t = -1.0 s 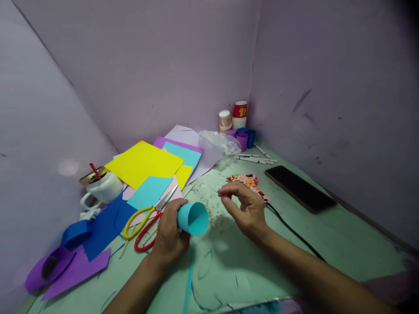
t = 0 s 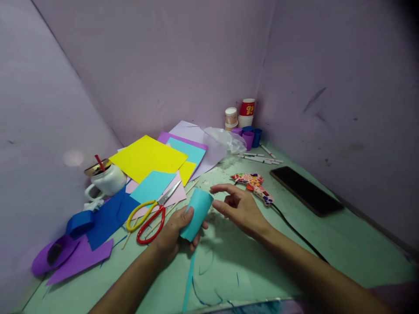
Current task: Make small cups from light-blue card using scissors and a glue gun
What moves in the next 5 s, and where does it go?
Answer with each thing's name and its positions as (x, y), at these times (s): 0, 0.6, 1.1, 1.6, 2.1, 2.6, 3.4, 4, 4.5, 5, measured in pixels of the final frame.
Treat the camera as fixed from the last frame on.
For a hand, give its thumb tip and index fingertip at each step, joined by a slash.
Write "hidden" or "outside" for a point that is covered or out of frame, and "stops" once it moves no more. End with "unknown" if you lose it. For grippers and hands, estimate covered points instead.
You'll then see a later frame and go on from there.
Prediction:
light-blue card tube: (196, 215) (204, 217) (205, 216) (204, 206) (226, 186) (226, 195) (213, 203) (215, 202) (205, 205) (205, 207)
scissors with red and yellow handles: (156, 208) (156, 208) (156, 208) (156, 208) (157, 204) (142, 200) (129, 214) stops
left hand: (196, 207)/(204, 220) (205, 216)/(206, 211) (206, 216)/(206, 210) (209, 221)/(200, 200) (162, 211)/(164, 208) (148, 202)/(145, 202) (198, 221)/(197, 211) (185, 215)/(185, 211) (204, 208)/(201, 196) (203, 206)/(198, 199)
right hand: (213, 201)/(211, 192) (212, 203)/(216, 212) (212, 201)/(215, 210) (206, 213)/(210, 185) (231, 176)/(227, 174) (230, 183)/(215, 186) (209, 213)/(209, 190) (208, 204)/(210, 192) (210, 206)/(202, 194) (204, 216)/(200, 202)

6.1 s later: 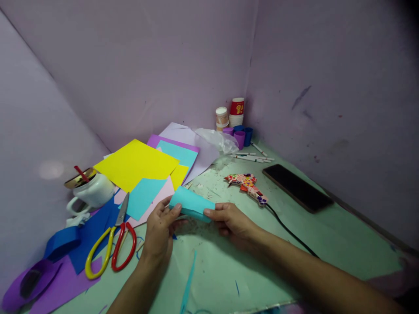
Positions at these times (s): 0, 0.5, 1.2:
left hand: (183, 202)/(177, 196) (174, 207)/(175, 205) (188, 224)/(200, 225)
right hand: (201, 212)/(215, 216) (202, 210)/(215, 219) (203, 223)/(196, 221)

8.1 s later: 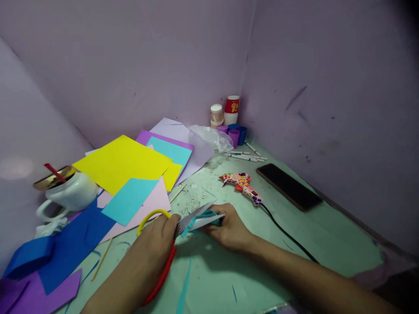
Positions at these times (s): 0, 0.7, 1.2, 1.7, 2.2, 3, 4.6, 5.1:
light-blue card tube: (209, 221) (208, 221) (205, 220) (205, 217) (202, 215) (205, 214) (211, 194) (191, 230)
scissors with red and yellow handles: (174, 231) (175, 232) (173, 230) (163, 223) (149, 219) (126, 212) stops
left hand: (167, 237)/(181, 223) (164, 238)/(179, 231) (164, 236)/(180, 226) (160, 227)/(169, 219) unknown
right hand: (195, 229)/(194, 229) (199, 229)/(192, 228) (199, 226)/(196, 227) (198, 221)/(200, 215) (195, 224)/(194, 197) (190, 240)/(194, 201) (220, 178)/(217, 186) (195, 266)/(185, 211)

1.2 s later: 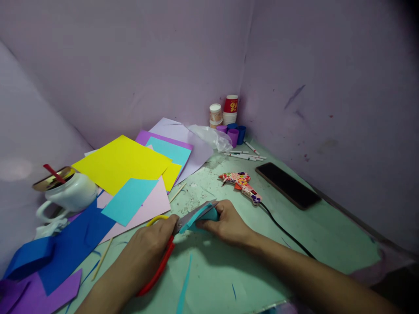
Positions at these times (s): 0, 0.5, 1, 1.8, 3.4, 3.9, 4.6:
light-blue card tube: (205, 219) (205, 216) (202, 214) (205, 213) (211, 193) (191, 229) (189, 212)
scissors with red and yellow handles: (174, 229) (163, 223) (150, 219) (127, 212) stops
left hand: (164, 235)/(180, 225) (160, 226)/(169, 218) unknown
right hand: (199, 225)/(196, 226) (198, 220)/(199, 214) (195, 223)/(194, 196) (190, 238)/(194, 200) (220, 177)/(216, 185) (195, 264)/(185, 210) (194, 224)/(188, 199)

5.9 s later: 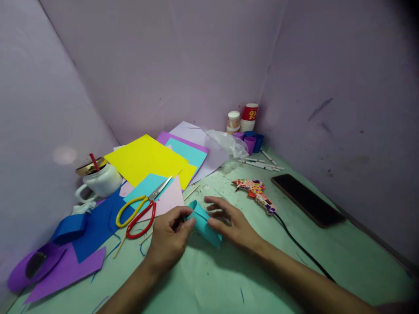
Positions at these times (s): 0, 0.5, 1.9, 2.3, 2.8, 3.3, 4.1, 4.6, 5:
light-blue card tube: (206, 224) (204, 223) (208, 252) (209, 250) (202, 229) (190, 206) (200, 222) (195, 224) (196, 223)
left hand: (195, 218)/(196, 217) (205, 232)/(215, 232) (205, 231)/(208, 240) (208, 241)/(213, 251) (192, 216)/(192, 220) (176, 201)/(171, 204) (187, 218)/(185, 224) stops
right hand: (208, 223)/(203, 204) (213, 229)/(206, 217) (208, 238)/(205, 224) (215, 243)/(211, 237) (220, 213)/(214, 200) (212, 214)/(211, 210) (217, 215)/(218, 212) (217, 217)/(214, 213) (217, 203)/(217, 206)

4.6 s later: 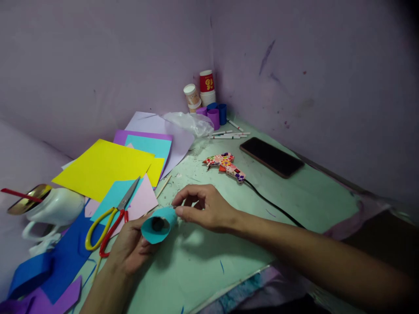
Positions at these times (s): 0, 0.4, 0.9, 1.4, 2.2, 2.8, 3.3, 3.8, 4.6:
light-blue card tube: (159, 224) (168, 219) (181, 239) (168, 247) (162, 238) (149, 234) (182, 244) (170, 221) (157, 204)
left hand: (158, 218)/(151, 222) (157, 216)/(153, 223) (166, 225)/(167, 228) (163, 257)/(170, 263) (153, 279)/(168, 269) (140, 246)/(144, 249) (132, 288)/(124, 293) (153, 252)/(155, 237) (141, 213)/(137, 214)
right hand: (175, 212)/(173, 208) (180, 194)/(181, 197) (176, 213)/(167, 209) (176, 250)/(178, 236) (187, 251)/(184, 257) (172, 258)/(165, 200) (177, 258)/(161, 227) (173, 255)/(166, 224) (180, 197)/(186, 200)

